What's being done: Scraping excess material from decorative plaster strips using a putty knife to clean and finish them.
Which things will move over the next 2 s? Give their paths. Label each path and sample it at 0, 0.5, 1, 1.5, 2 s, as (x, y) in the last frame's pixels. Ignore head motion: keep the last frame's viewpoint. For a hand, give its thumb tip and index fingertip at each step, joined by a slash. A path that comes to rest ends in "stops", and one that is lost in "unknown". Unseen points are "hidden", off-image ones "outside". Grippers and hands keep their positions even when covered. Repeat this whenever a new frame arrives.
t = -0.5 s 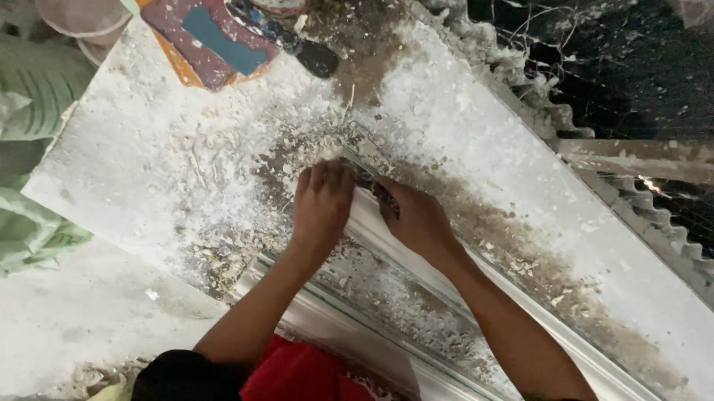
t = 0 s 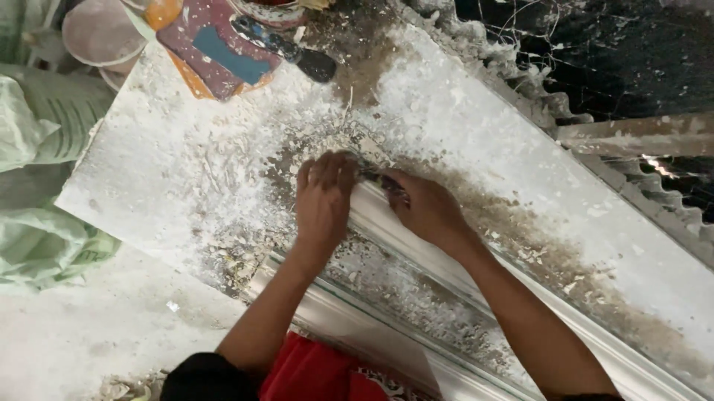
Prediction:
purple-handled putty knife: (379, 182) (357, 162) (360, 163) (401, 174) (423, 187)
left hand: (346, 182)/(348, 155) (374, 173)/(374, 167) (364, 173)/(383, 170) (401, 187)/(409, 182) (432, 203)/(435, 191)
right hand: (388, 198)/(383, 171) (470, 278)/(496, 257) (525, 331)/(555, 327) (523, 329)/(557, 326) (531, 336)/(566, 329)

